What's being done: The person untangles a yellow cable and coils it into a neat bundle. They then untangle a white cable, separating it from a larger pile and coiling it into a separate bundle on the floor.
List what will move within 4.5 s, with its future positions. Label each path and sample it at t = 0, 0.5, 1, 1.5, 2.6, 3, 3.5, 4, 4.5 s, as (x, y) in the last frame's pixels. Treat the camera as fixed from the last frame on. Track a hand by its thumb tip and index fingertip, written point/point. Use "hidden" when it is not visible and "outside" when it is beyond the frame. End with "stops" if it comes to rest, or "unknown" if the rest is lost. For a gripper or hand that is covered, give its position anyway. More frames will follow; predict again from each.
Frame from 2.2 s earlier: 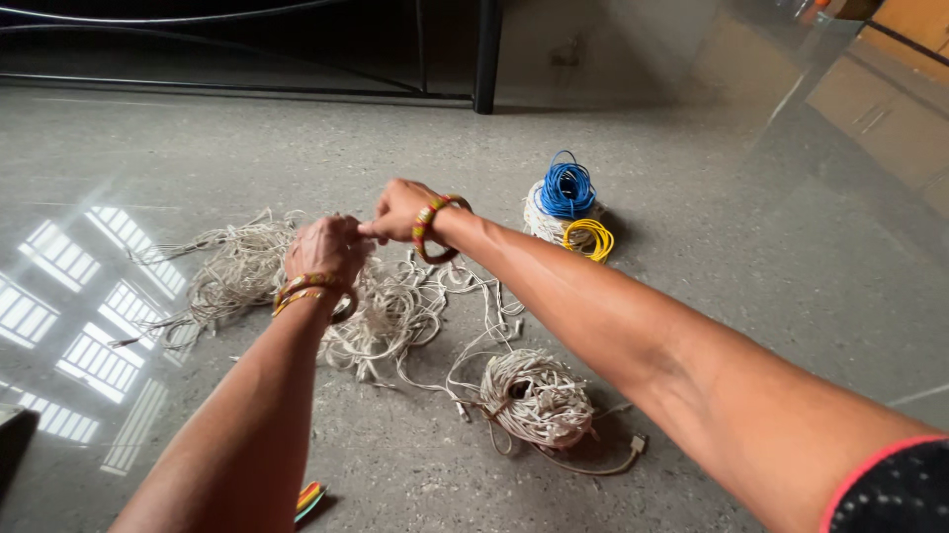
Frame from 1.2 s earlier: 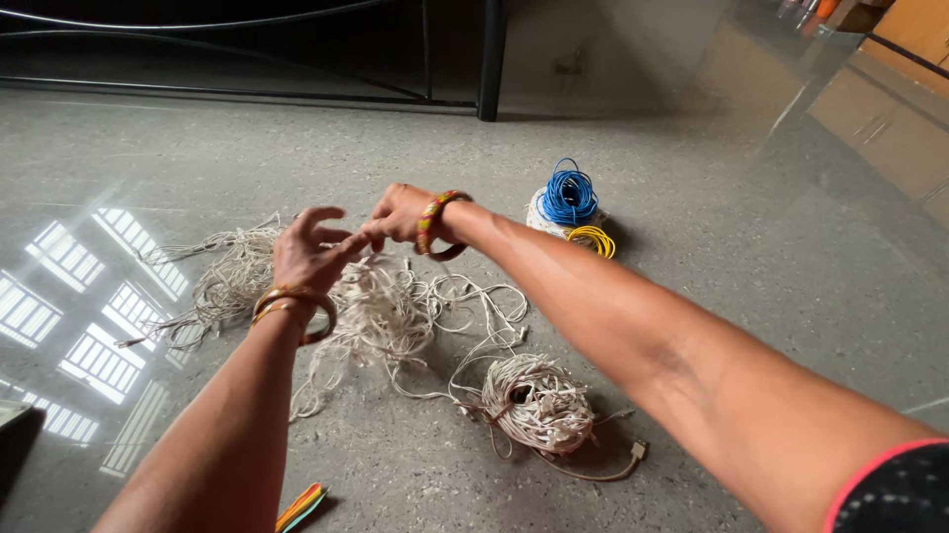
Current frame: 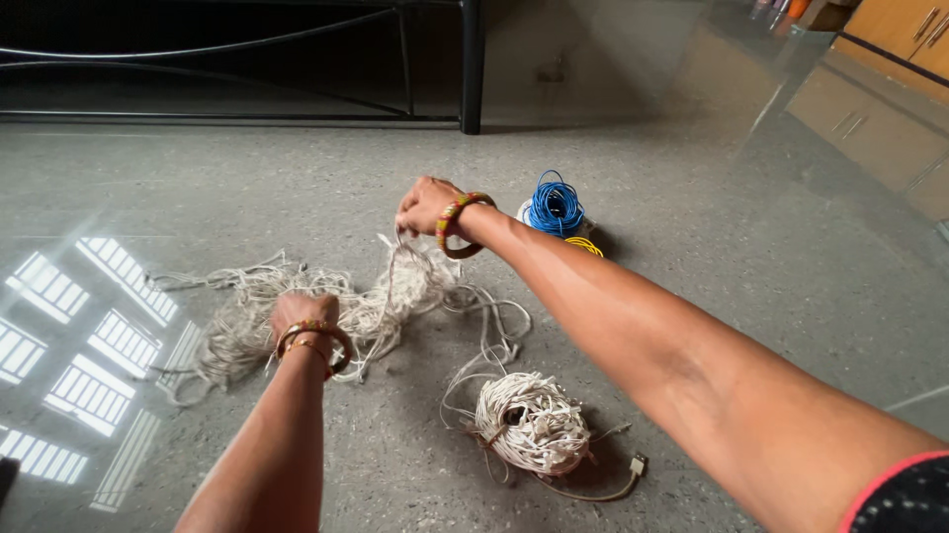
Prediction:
tangled pile of white cables: (319, 303) (308, 304) (356, 274) (374, 303) (367, 315) (306, 281) (342, 335) (328, 343) (348, 334)
long loose white cable: (489, 323) (496, 327) (486, 318) (495, 328) (495, 337) (467, 321) (480, 320) (480, 324) (468, 328)
left hand: (327, 299)/(323, 307) (390, 236)/(395, 231) (340, 248)/(333, 252) (340, 267)/(336, 286) (330, 254)/(333, 259) (187, 248)/(214, 238) (270, 349)/(270, 363) (355, 291)/(358, 305) (342, 259)/(333, 259)
right hand: (399, 220)/(400, 227) (424, 211)/(429, 209) (366, 194)/(382, 204) (415, 256)/(426, 254) (382, 263)/(381, 276) (362, 169)/(357, 173) (454, 125)/(452, 128) (456, 129)/(453, 130) (335, 218)/(357, 225)

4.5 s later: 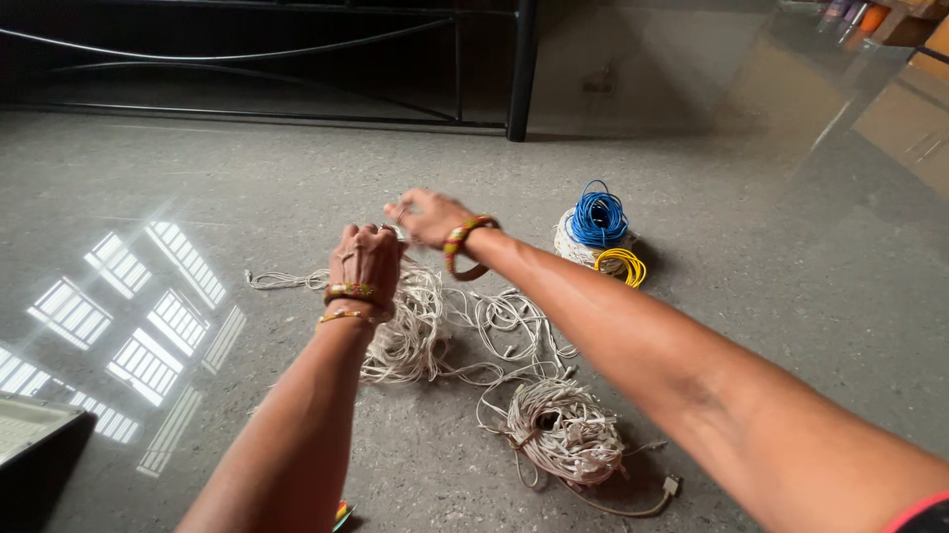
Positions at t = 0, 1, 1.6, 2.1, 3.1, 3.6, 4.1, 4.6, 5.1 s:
tangled pile of white cables: (397, 323) (387, 329) (378, 338) (378, 339) (384, 328) (384, 336) (381, 336) (396, 336) (387, 335)
left hand: (396, 252)/(388, 251) (385, 270)/(371, 254) (437, 235)/(427, 238) (376, 222)/(382, 231) (408, 256)/(404, 255) (412, 232)/(405, 234) (385, 271)/(385, 271) (403, 256)/(384, 259) (397, 272)/(386, 266)
right hand: (394, 213)/(412, 220) (439, 209)/(446, 206) (433, 220)/(435, 214) (419, 195)/(424, 196) (466, 171)/(482, 195) (387, 199)/(404, 227) (501, 193)/(526, 195) (384, 235)/(416, 251) (465, 152)/(476, 168)

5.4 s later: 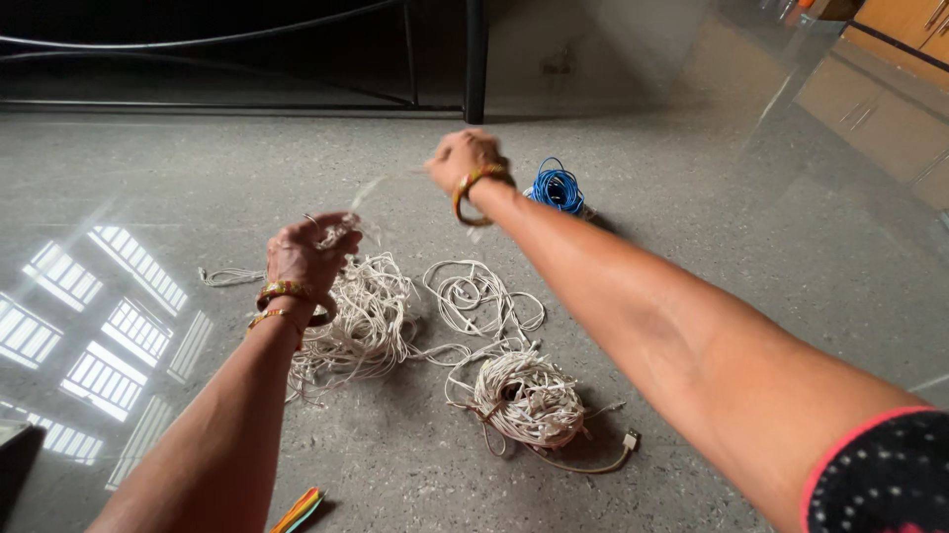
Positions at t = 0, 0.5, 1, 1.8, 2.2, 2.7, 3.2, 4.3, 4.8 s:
tangled pile of white cables: (353, 318) (348, 312) (360, 307) (380, 298) (371, 303) (360, 299) (362, 304) (367, 291) (368, 283)
long loose white cable: (479, 301) (481, 301) (484, 295) (489, 300) (485, 295) (483, 294) (481, 298) (488, 294) (495, 289)
left hand: (358, 234)/(351, 218) (300, 208)/(301, 204) (376, 247)/(380, 254) (399, 229)/(391, 222) (324, 170)/(330, 193) (340, 178)/(313, 199) (291, 184)/(312, 213) (395, 333)/(388, 289) (391, 324)/(393, 297)
right hand: (425, 148)/(440, 154) (358, 208)/(372, 219) (433, 138)/(435, 146) (396, 149)/(403, 147) (424, 218)/(430, 220) (368, 205)/(370, 175) (335, 192)/(346, 204) (391, 123)/(393, 135) (393, 176)/(393, 190)

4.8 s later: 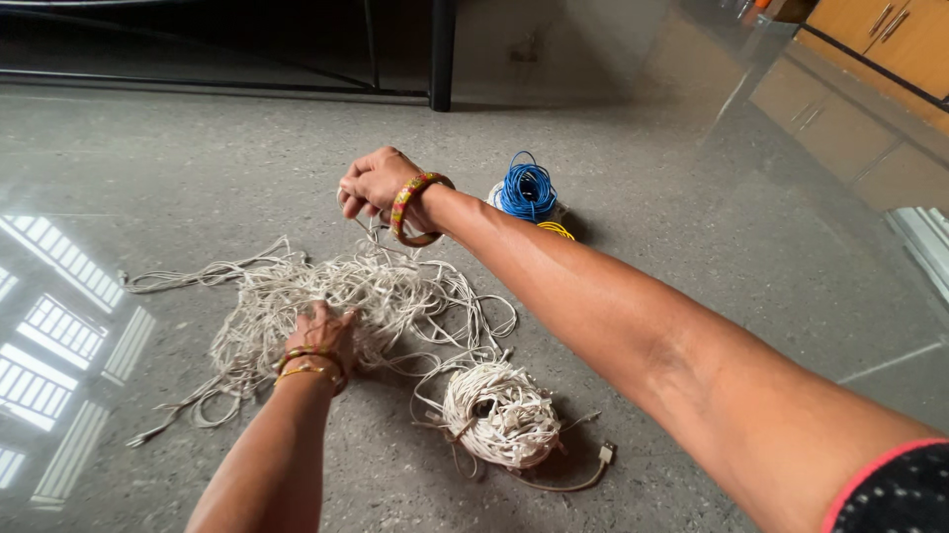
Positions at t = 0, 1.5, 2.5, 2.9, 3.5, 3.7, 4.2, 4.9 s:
tangled pile of white cables: (319, 308) (152, 300) (133, 299) (129, 292) (133, 293) (131, 302) (113, 343) (110, 339)
long loose white cable: (467, 311) (437, 310) (436, 285) (451, 291) (426, 295) (415, 330) (444, 327) (450, 324)
left hand: (349, 352)/(351, 319) (309, 265)/(287, 252) (227, 269)/(215, 274) (186, 276)/(194, 294) (115, 295)/(115, 291) (110, 295)/(110, 300) (79, 375)/(89, 393) (294, 295)/(296, 310)
right hand: (343, 184)/(345, 201) (326, 260)/(332, 265) (243, 265)/(240, 259) (202, 297)/(187, 277) (233, 295)/(244, 288) (237, 302)/(244, 292) (352, 176)/(362, 180) (395, 130)/(415, 131)

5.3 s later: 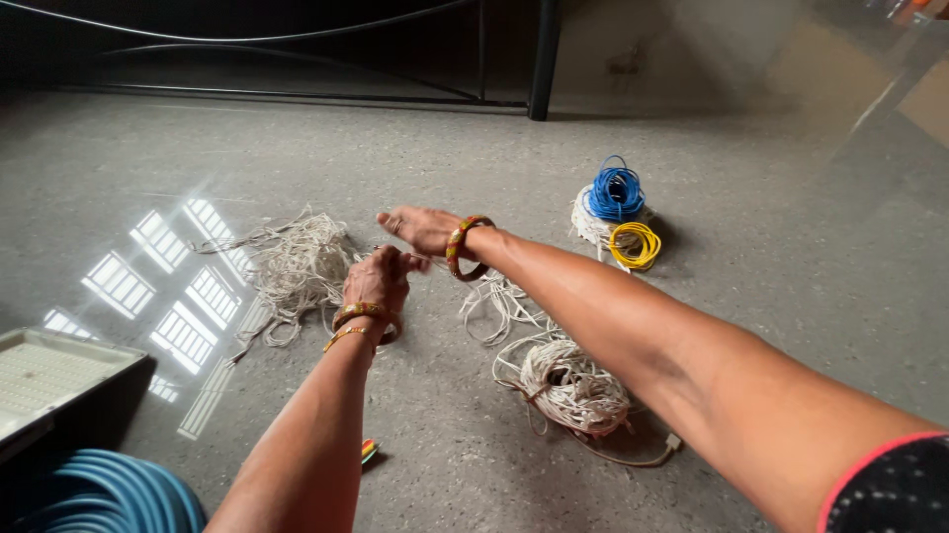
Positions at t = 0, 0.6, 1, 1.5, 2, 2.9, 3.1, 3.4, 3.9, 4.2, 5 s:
tangled pile of white cables: (304, 269) (302, 273) (301, 271) (303, 272) (298, 274) (306, 268) (312, 269) (299, 273) (309, 279) (318, 286) (338, 278)
long loose white cable: (501, 303) (516, 295) (488, 305) (506, 297) (507, 298) (508, 291) (508, 289) (509, 296) (510, 298) (501, 299) (472, 306)
left hand: (409, 261)/(400, 266) (385, 257)/(385, 247) (380, 240)/(375, 232) (374, 231)/(372, 224) (390, 229)/(396, 235) (332, 189)/(344, 208) (370, 236)/(363, 251) (404, 256)/(375, 231) (355, 227)/(349, 227) (355, 208)/(346, 217) (349, 203)/(336, 216)
right hand: (382, 224)/(395, 231) (456, 189)/(461, 192) (371, 207)/(388, 247) (411, 208)/(416, 215) (410, 222)/(402, 215) (452, 183)/(456, 186) (443, 192)/(451, 193) (409, 167)/(416, 170) (465, 165)/(477, 165) (431, 228)/(423, 218) (384, 241)/(395, 241)

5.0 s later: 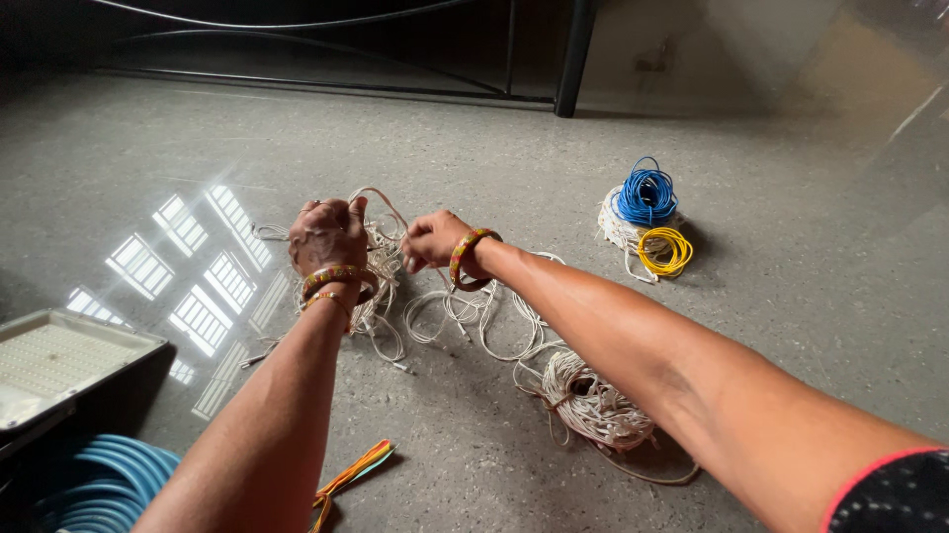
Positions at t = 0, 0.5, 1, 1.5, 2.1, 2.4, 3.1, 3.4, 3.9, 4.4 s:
tangled pile of white cables: (348, 281) (370, 286) (356, 294) (298, 176) (325, 253) (318, 249) (335, 240) (335, 240) (327, 218) (335, 249)
long loose white cable: (486, 314) (526, 304) (521, 299) (517, 295) (511, 295) (506, 286) (510, 290) (517, 289) (509, 293) (522, 291)
left hand: (363, 203)/(349, 216) (357, 258)/(338, 275) (370, 293)/(343, 307) (335, 252)/(323, 245) (374, 308)/(397, 252) (348, 264)/(336, 261) (343, 265)/(327, 253) (404, 264)/(417, 221) (324, 208)/(317, 203) (373, 228)/(361, 211)
right hand: (397, 244)/(408, 244) (395, 206)/(400, 209) (426, 248)/(431, 248) (435, 177)/(454, 182) (410, 221)/(425, 236) (435, 218)/(447, 223) (440, 201)/(444, 214) (446, 218)/(450, 232) (457, 183)/(456, 189) (432, 164)/(434, 162)

